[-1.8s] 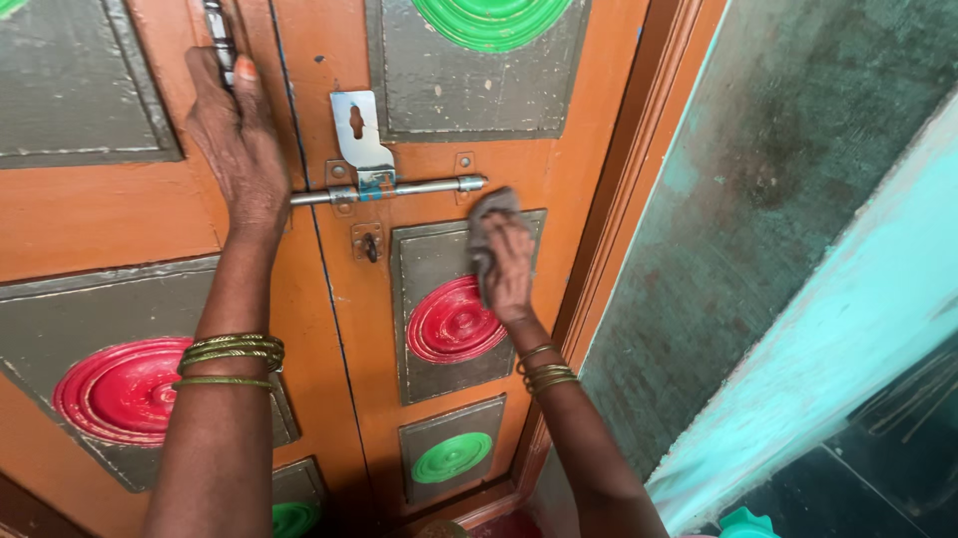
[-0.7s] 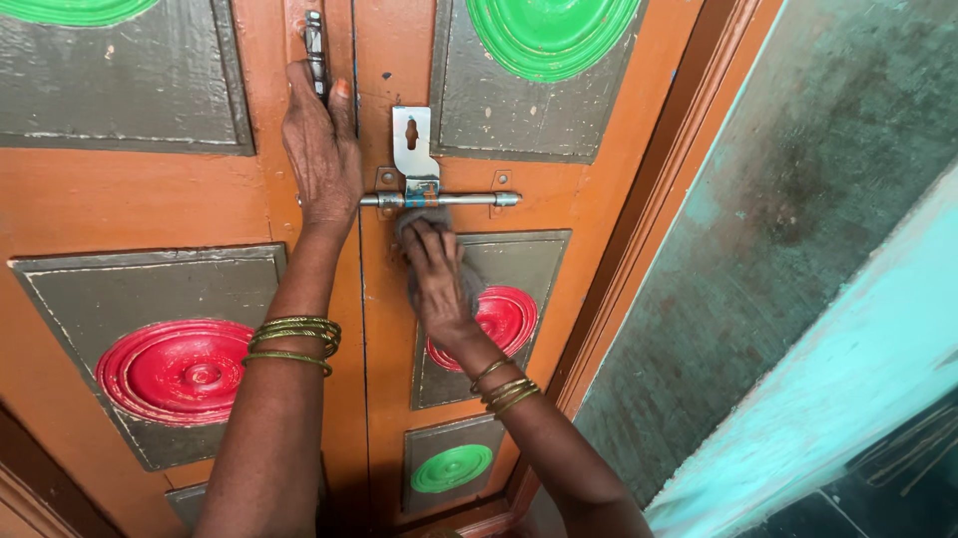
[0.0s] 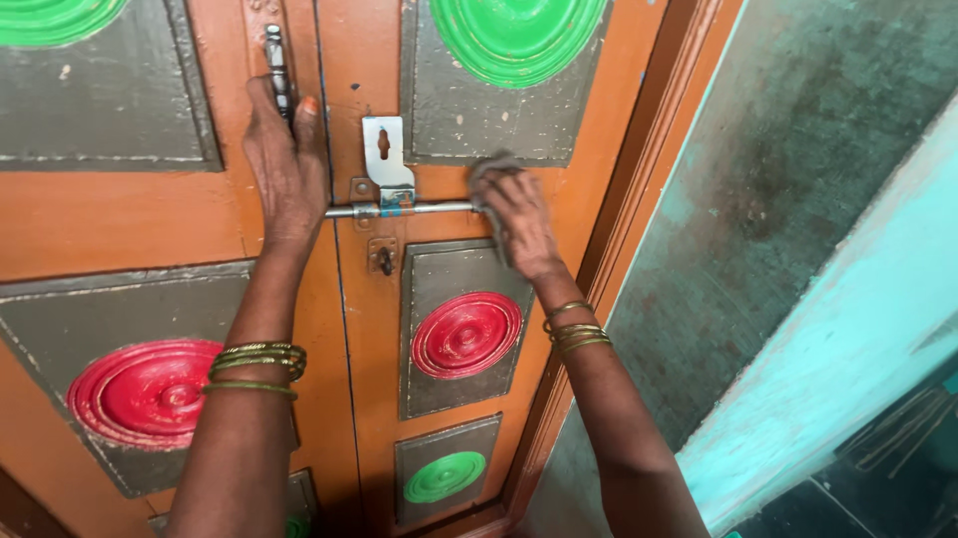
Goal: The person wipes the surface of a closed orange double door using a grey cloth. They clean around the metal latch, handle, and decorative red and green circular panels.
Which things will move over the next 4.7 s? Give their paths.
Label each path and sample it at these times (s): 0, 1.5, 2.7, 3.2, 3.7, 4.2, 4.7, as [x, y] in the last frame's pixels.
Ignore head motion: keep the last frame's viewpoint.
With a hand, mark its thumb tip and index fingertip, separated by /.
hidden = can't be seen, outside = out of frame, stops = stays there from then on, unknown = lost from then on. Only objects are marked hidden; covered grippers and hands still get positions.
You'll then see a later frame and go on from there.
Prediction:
grey cloth: [491, 190] [515, 438] [527, 357] [510, 435] [533, 270] [458, 280] [507, 268]
left hand: [311, 99]/[282, 91] [316, 115]/[271, 86] [310, 152]/[288, 145] [326, 119]/[273, 91] [332, 113]/[297, 99] [326, 113]/[279, 89] [328, 118]/[286, 96]
right hand: [511, 220]/[482, 190] [526, 429]/[533, 400] [537, 360]/[547, 342] [519, 406]/[525, 392] [548, 272]/[555, 255] [448, 297]/[434, 250] [519, 288]/[515, 249]

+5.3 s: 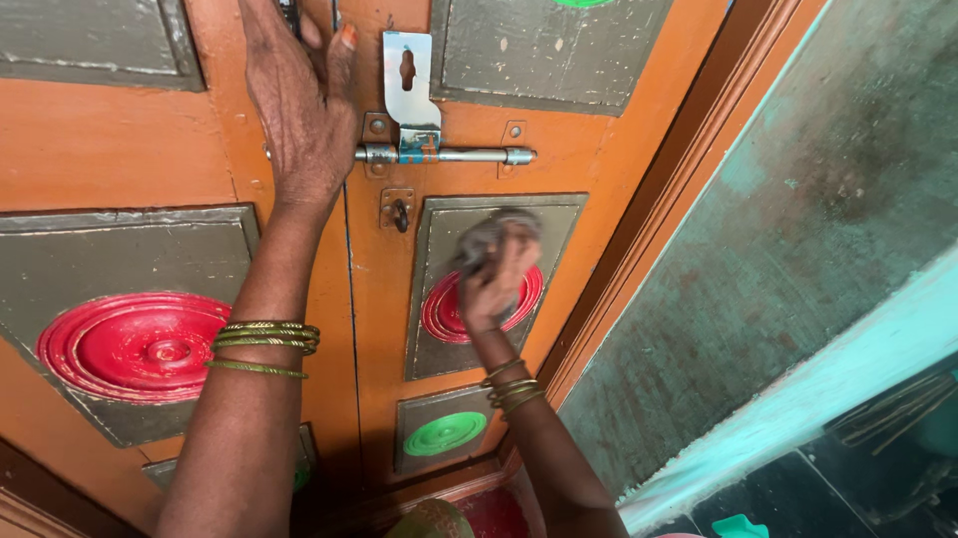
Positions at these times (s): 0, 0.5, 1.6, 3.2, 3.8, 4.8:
grey cloth: [486, 242] [451, 263] [457, 318] [521, 292] [436, 358] [464, 347]
left hand: [349, 34]/outside [329, 31]/[301, 16] [302, 98]/[308, 83] [307, 85]/[308, 82] [302, 107]/[303, 92] [304, 118]/[307, 103]
right hand: [496, 256]/[508, 224] [449, 298]/[432, 262] [443, 347]/[426, 312] [536, 303]/[533, 268] [453, 362]/[478, 332] [465, 361]/[457, 327]

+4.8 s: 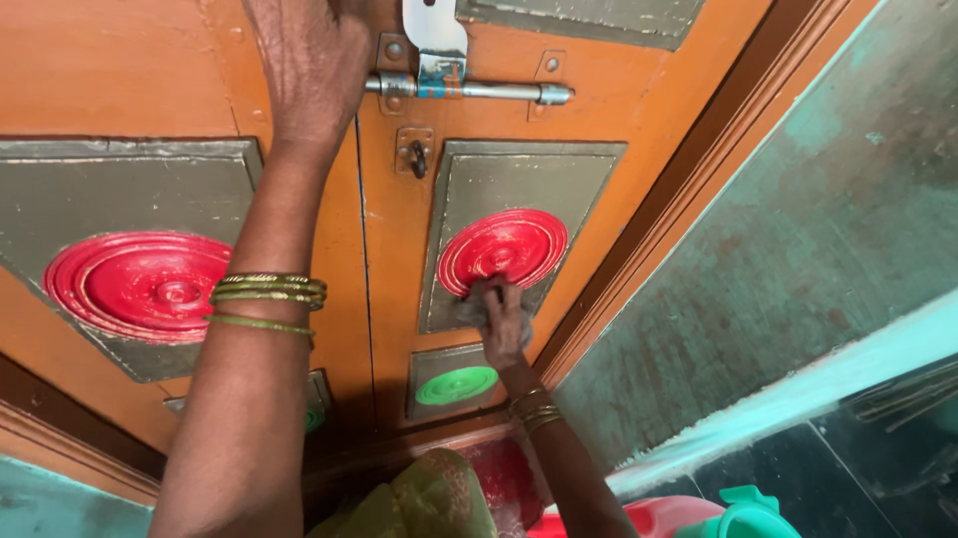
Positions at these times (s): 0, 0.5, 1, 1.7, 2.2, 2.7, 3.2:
grey cloth: [482, 303] [521, 251] [449, 302] [446, 284] [544, 295] [541, 273] [434, 316]
left hand: [319, 39]/[323, 20] [336, 20]/[339, 27] [359, 26]/[351, 37] [351, 1]/outside [360, 19]/outside [375, 21]/outside [363, 14]/outside
right hand: [482, 317]/[475, 282] [531, 257]/[531, 225] [459, 304]/[490, 279] [442, 295]/[430, 266] [533, 293]/[512, 266] [550, 281]/[564, 247] [455, 316]/[484, 291]

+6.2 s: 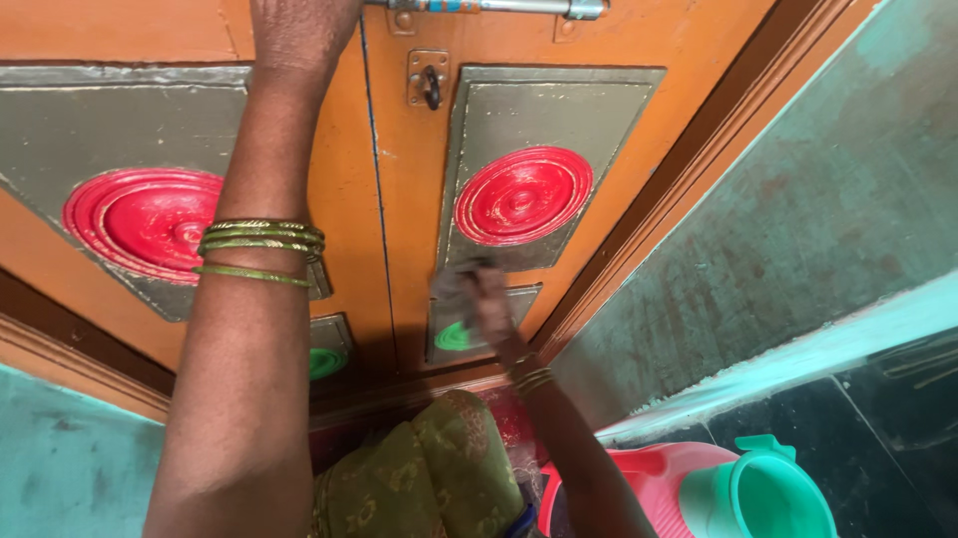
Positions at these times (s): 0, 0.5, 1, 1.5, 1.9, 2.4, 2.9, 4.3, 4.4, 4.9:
grey cloth: [458, 288] [539, 292] [397, 322] [401, 376] [364, 389] [355, 357] [325, 156] [409, 157] [414, 135] [366, 126]
right hand: [475, 300]/[471, 274] [567, 272]/[568, 256] [404, 314]/[415, 295] [409, 365]/[417, 338] [376, 354]/[369, 340] [499, 20]/outside [478, 33]/outside [488, 29]/outside stops

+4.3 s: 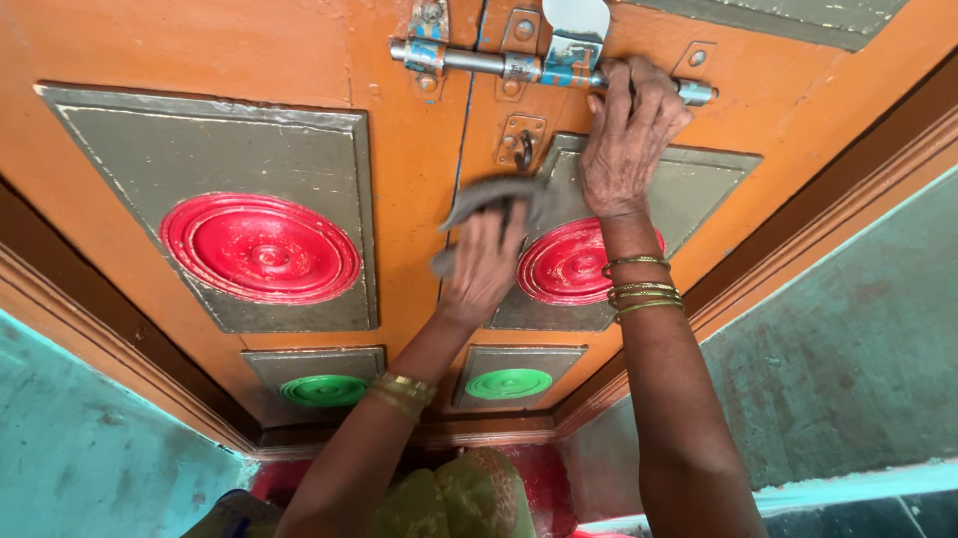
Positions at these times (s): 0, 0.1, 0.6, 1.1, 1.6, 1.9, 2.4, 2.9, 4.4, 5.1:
grey cloth: [491, 209] [502, 190] [460, 181] [523, 151] [525, 218] [506, 141] [522, 211] [566, 235] [447, 187] [415, 224]
left hand: [505, 244]/[511, 204] [523, 223]/[529, 180] [493, 204]/[465, 157] [537, 184]/[562, 136] [524, 232]/[546, 188] [506, 206]/[520, 132] [521, 208]/[504, 156] [579, 232]/[557, 178] [463, 215]/[483, 177] [398, 247]/[398, 193]
right hand: [596, 98]/[614, 64] [597, 97]/[614, 63] [601, 96]/[612, 60] [608, 100]/[617, 62] [618, 120]/[622, 65] [613, 125]/[619, 65] [613, 124]/[616, 66] [605, 111]/[625, 63] [616, 140]/[623, 66] [619, 145]/[631, 65]

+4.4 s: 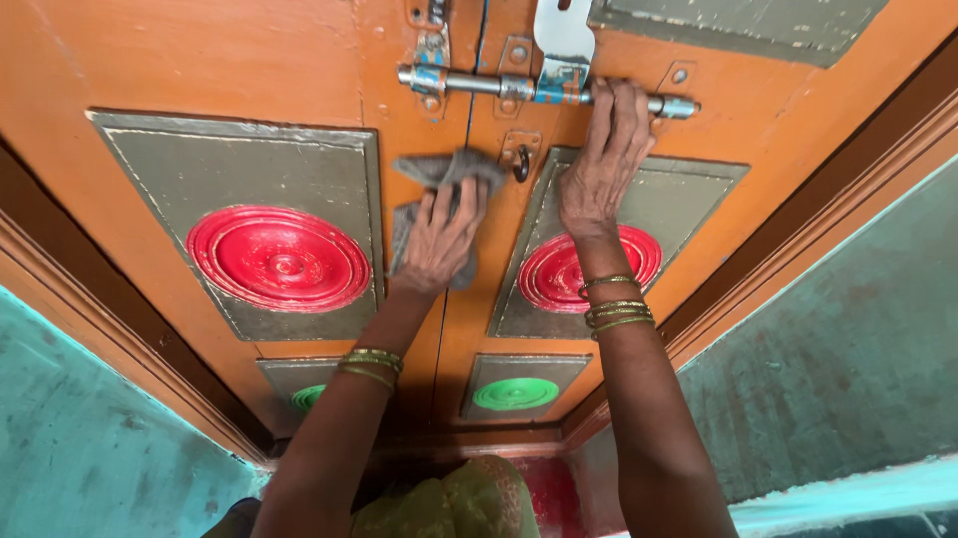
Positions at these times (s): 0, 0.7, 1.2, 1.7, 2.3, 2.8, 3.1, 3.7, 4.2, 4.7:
grey cloth: [445, 197] [414, 231] [391, 143] [412, 167] [344, 127] [363, 74] [375, 39] [402, 201] [434, 224] [415, 319]
left hand: [461, 223]/[478, 187] [398, 252]/[398, 202] [438, 153]/[402, 104] [425, 182]/[449, 138] [327, 141]/[341, 24] unknown

